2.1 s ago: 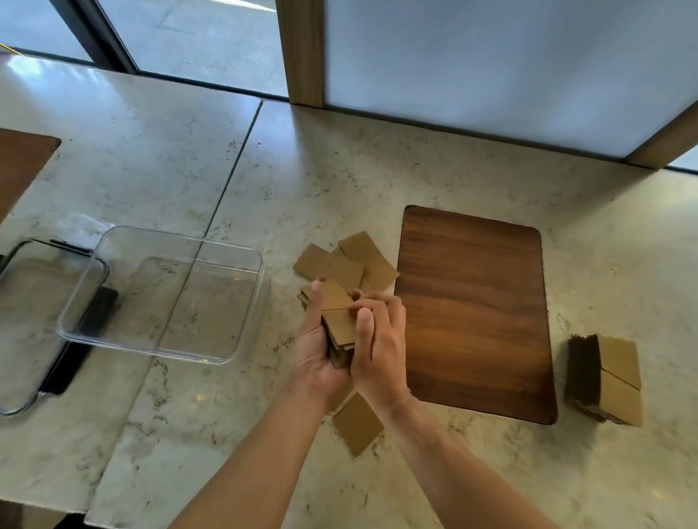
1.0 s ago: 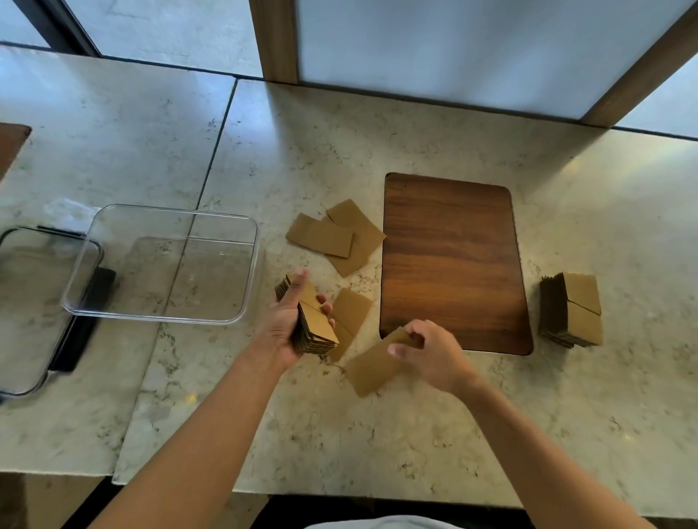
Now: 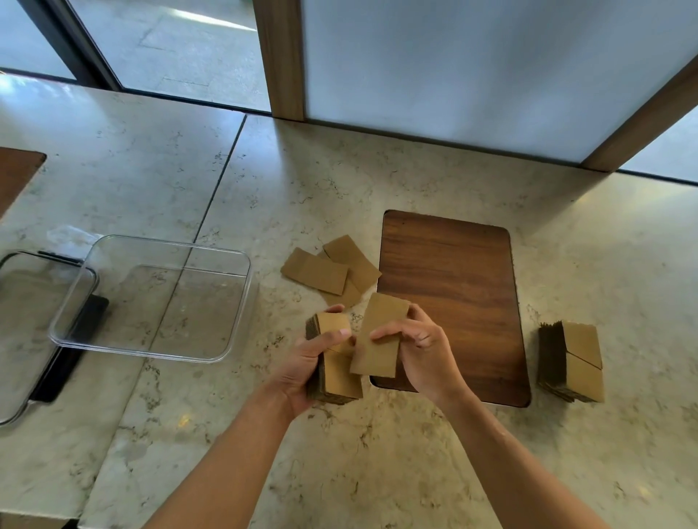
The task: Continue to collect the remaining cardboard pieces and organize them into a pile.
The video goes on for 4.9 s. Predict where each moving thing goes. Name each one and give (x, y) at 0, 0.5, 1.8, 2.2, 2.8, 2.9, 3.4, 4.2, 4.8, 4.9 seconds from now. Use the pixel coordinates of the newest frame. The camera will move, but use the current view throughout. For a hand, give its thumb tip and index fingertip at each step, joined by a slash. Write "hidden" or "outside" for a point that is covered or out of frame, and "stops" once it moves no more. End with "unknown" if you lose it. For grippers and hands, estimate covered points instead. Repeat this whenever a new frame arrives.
stack of brown cardboard sleeves: (336, 358) (333, 353) (298, 364) (274, 369) (311, 313) (306, 305) (292, 279) (284, 270) (299, 275) (301, 283)
brown cardboard sleeve: (381, 335) (393, 298) hidden hidden hidden hidden hidden hidden hidden hidden
brown cardboard sleeve: hidden hidden (334, 364) (345, 356) (340, 283) (347, 297) hidden hidden hidden hidden
brown cardboard sleeve: (314, 272) (314, 272) (314, 272) (314, 272) (314, 272) (314, 272) (314, 272) (225, 224) (300, 264) (299, 277)
brown cardboard sleeve: (352, 261) (352, 261) (352, 261) (352, 261) (352, 261) (352, 261) (312, 246) (261, 249) hidden hidden
brown cardboard sleeve: (342, 296) (342, 296) (342, 296) (342, 296) (342, 296) (342, 296) (342, 296) (342, 296) (342, 296) (339, 256)
left hand: (353, 337)/(350, 310) (353, 325)/(338, 304) (311, 352)/(307, 331) (281, 334)/(277, 326) (307, 272)/(313, 269) (307, 266)/(323, 267) (285, 251)/(294, 251) (279, 248)/(287, 241) (308, 250)/(316, 251) (305, 264)/(318, 263)
right hand: (384, 336)/(370, 337) (361, 323)/(373, 298) (323, 337)/(330, 334) (338, 346)/(360, 325) (353, 274)/(372, 257) (346, 281)/(349, 258) (313, 259)/(323, 235) (227, 223)/(244, 210) (302, 253)/(294, 255) (337, 236)/(331, 240)

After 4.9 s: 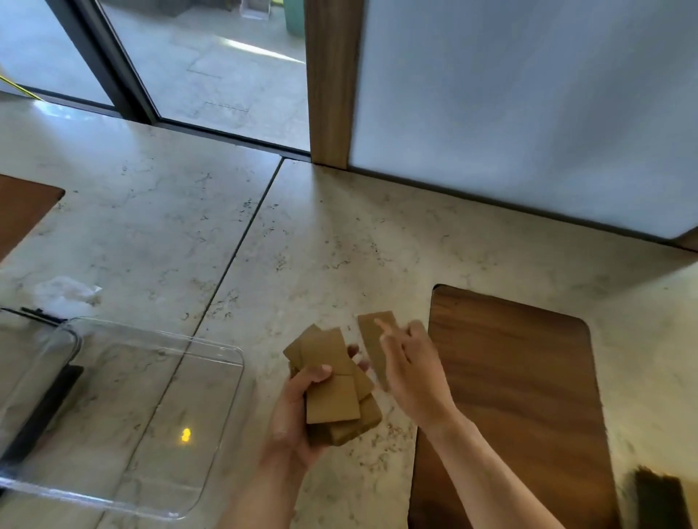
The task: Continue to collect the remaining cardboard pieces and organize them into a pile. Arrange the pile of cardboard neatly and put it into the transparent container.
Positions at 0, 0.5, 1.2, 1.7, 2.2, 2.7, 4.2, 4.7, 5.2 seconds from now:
stack of brown cardboard sleeves: (332, 387) (332, 408) (483, 440) (536, 447) (534, 457) (550, 477) outside outside (646, 509)
thick stack of brown cardboard sleeves: (665, 500) (665, 500) (665, 500) (665, 500) (665, 500) (665, 500) (665, 500) outside (616, 513)
brown cardboard sleeve: (329, 375) (338, 395) hidden hidden hidden hidden hidden hidden hidden
brown cardboard sleeve: (380, 344) (406, 389) (446, 384) hidden hidden hidden hidden hidden hidden
left hand: (340, 370)/(353, 354) (349, 382)/(350, 371) (510, 450)/(476, 394) (523, 435)/(498, 376) (503, 410)/(515, 402) (533, 392)/(533, 431) (682, 457)/outside (679, 465)/outside (593, 470)/(642, 482)
right hand: (383, 331)/(372, 325) (405, 399)/(389, 364) (495, 492)/(456, 455) (532, 475)/(579, 419) (576, 449)/(573, 428) (572, 461)/(560, 442) outside outside/(693, 525) outside/(651, 453)

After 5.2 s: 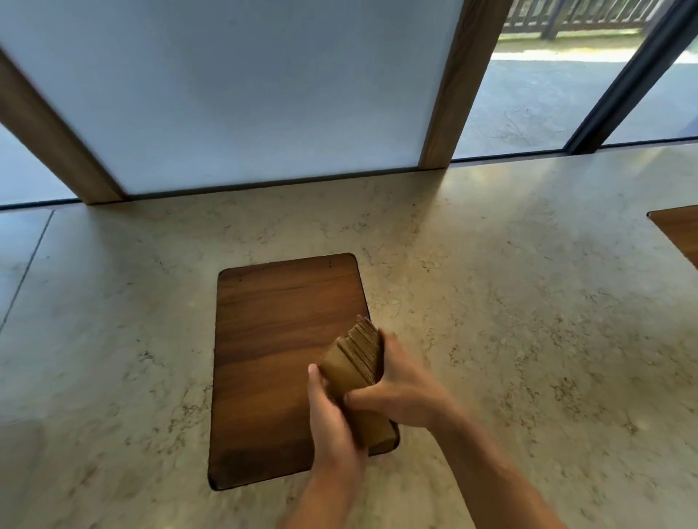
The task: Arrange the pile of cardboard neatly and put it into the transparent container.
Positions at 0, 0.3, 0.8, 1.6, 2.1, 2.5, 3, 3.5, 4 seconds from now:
stack of brown cardboard sleeves: (358, 373) (265, 366) (263, 357) (281, 355) (283, 357) (284, 350) (281, 348) (270, 340) (248, 334)
left hand: (315, 363)/(362, 355) (202, 374)/(206, 354) (280, 356)/(274, 332) (258, 347)/(259, 316) (264, 343)/(270, 327) (287, 396)/(264, 316) (280, 394)/(271, 321) (260, 366)/(232, 290) (229, 350)/(254, 316)
right hand: (342, 401)/(371, 331) (269, 408)/(262, 311) (267, 398)/(272, 300) (298, 337)/(309, 300) (288, 414)/(287, 316) (295, 390)/(288, 303) (293, 387)/(282, 307) (274, 372)/(285, 298) (232, 371)/(296, 298)

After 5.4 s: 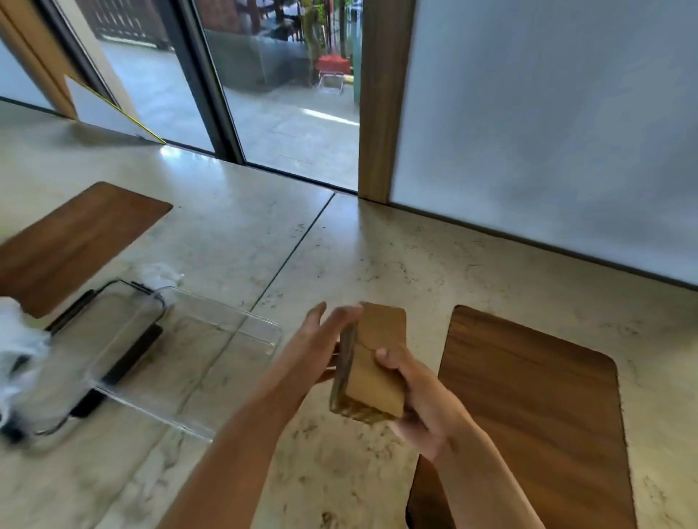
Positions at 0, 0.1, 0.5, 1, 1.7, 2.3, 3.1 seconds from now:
stack of brown cardboard sleeves: (370, 362) (339, 348) (217, 338) (205, 348) (206, 362) (210, 357) (200, 364)
transparent plastic container: (185, 362) (185, 362) (215, 372) (265, 377) (260, 374) stops
left hand: (363, 308)/(339, 301) (290, 280)/(282, 290) (112, 341)/(107, 318) (137, 343)/(152, 333) (192, 332)/(199, 318) (194, 336)/(193, 317) (174, 313)/(209, 323)
right hand: (368, 359)/(357, 357) (344, 345)/(331, 341) (210, 330)/(211, 329) (194, 342)/(202, 342) (188, 353)/(199, 356) (192, 339)/(203, 364) (226, 342)/(215, 356)

